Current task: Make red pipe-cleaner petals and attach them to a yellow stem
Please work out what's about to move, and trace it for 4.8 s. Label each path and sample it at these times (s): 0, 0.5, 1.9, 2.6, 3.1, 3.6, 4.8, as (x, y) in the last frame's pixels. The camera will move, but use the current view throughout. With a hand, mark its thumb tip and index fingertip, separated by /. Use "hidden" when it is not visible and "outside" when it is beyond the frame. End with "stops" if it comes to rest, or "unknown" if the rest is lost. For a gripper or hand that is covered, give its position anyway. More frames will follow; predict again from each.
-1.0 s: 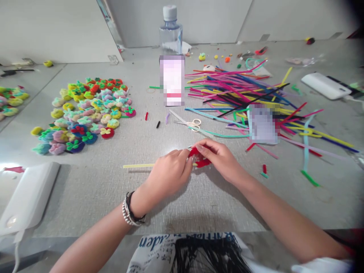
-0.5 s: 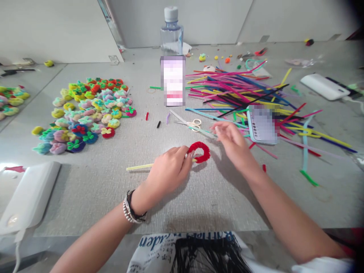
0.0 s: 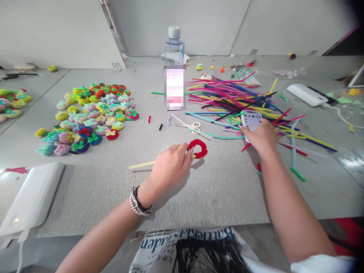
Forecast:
left hand: (191, 151)/(187, 157) (188, 149)/(186, 153) (190, 150)/(193, 153) (191, 152)/(189, 161) (190, 154)/(190, 162) (192, 155)/(191, 165) (194, 147)/(195, 146)
right hand: (240, 128)/(260, 121) (241, 126)/(260, 116) (198, 142)/(196, 142) (196, 142)/(194, 146) (194, 146)/(194, 150) (196, 143)/(195, 151) (197, 140)/(198, 143)

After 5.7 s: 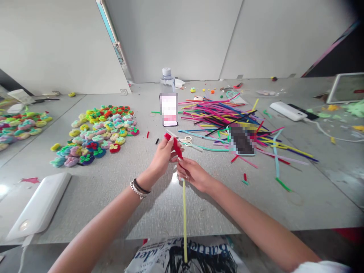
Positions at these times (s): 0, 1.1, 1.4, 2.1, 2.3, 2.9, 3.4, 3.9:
red pipe-cleaner petals threaded on a yellow stem: (178, 152) (167, 162) (167, 165) stops
left hand: (175, 138)/(177, 141) (161, 130)/(163, 140) (157, 131)/(162, 140) (155, 131)/(162, 141) (154, 132)/(161, 142) (155, 130)/(161, 144) (156, 132)/(162, 145) (157, 133)/(163, 144)
right hand: (178, 159)/(175, 163) (171, 170)/(168, 176) (168, 173)/(165, 181) (170, 173)/(167, 179) (171, 172)/(169, 180) stops

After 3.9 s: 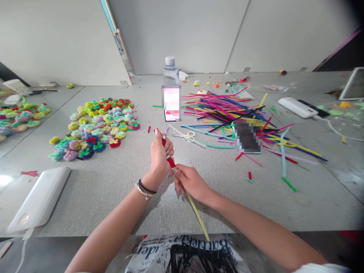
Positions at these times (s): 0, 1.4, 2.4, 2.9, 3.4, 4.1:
red pipe-cleaner petals threaded on a yellow stem: (171, 162) (172, 163) (178, 167) (177, 167) (181, 167) (190, 178)
left hand: (160, 127)/(165, 140) (160, 125)/(169, 139) (171, 131)/(176, 146) (168, 131)/(173, 145) (184, 135)/(189, 145) (200, 149)/(202, 163)
right hand: (173, 169)/(172, 178) (172, 171)/(168, 183) (176, 182)/(172, 193) (177, 176)/(176, 190) (180, 183)/(179, 185) (213, 134)/(206, 139)

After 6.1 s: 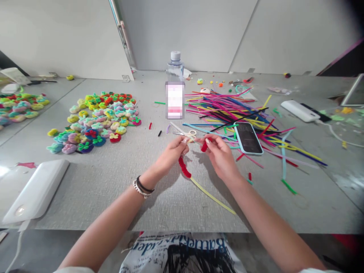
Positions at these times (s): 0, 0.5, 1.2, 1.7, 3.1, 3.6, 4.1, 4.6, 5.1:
red pipe-cleaner petals threaded on a yellow stem: (185, 169) (187, 173) (181, 176) (180, 181) (178, 177) (176, 184) (178, 177) (180, 165) (197, 136)
left hand: (189, 139)/(192, 144) (195, 146)/(193, 147) (187, 136)/(189, 140) (189, 139)/(194, 142) (180, 136)/(187, 135) (191, 144)/(194, 142) (195, 143)/(196, 149) (194, 140)/(192, 144) (192, 138)/(193, 139)
right hand: (206, 140)/(206, 138) (210, 139)/(213, 138) (195, 147)/(198, 144) (200, 145)/(202, 141) (193, 153)/(197, 152) (188, 156)/(192, 159) (196, 148)/(197, 153) (205, 142)/(208, 147) (211, 141)/(205, 144)

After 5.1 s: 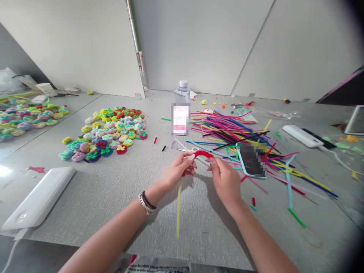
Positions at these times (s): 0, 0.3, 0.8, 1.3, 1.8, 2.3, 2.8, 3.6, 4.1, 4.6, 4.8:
red pipe-cleaner petals threaded on a yellow stem: (200, 155) (211, 146) (200, 150) (197, 153) (187, 159) (183, 158) (194, 152) (202, 163) (201, 165) (203, 173) (204, 173)
left hand: (195, 157)/(196, 158) (203, 165)/(205, 176) (198, 166)/(201, 168) (205, 170)/(206, 175) (200, 165)/(196, 174) (193, 158)/(188, 165) (197, 164)/(199, 176) (191, 169)/(193, 177) (193, 168)/(192, 176) (194, 176)/(191, 183) (195, 172)/(193, 179)
right hand: (214, 161)/(208, 164) (227, 153)/(219, 157) (205, 164)/(199, 171) (198, 168)/(192, 172) (198, 172)/(195, 181) (193, 174)/(196, 186) (197, 165)/(197, 175) (192, 172)/(192, 164) (193, 173)/(192, 167) (194, 170)/(194, 167) (195, 167)/(196, 168)

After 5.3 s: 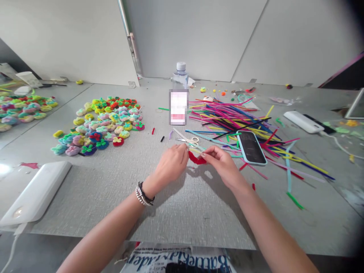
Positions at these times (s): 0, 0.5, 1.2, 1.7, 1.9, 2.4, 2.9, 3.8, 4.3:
red pipe-cleaner petals threaded on a yellow stem: (197, 159) (205, 153) (209, 151) (210, 147) (210, 148) (211, 148) (210, 148) (216, 157) (215, 155)
left hand: (187, 150)/(186, 157) (193, 151)/(191, 162) (194, 156)/(191, 170) (198, 154)/(192, 168) (196, 155)/(195, 166) (200, 160)/(196, 164) (200, 155)/(197, 164) (205, 168)/(196, 178) (207, 168)/(201, 177)
right hand: (201, 154)/(204, 155) (195, 158)/(199, 146) (194, 160)/(194, 157) (201, 156)/(200, 157) (199, 157)/(198, 157) (202, 155)/(202, 156) (198, 158)/(199, 156) (203, 166)/(201, 163) (206, 149)/(205, 159)

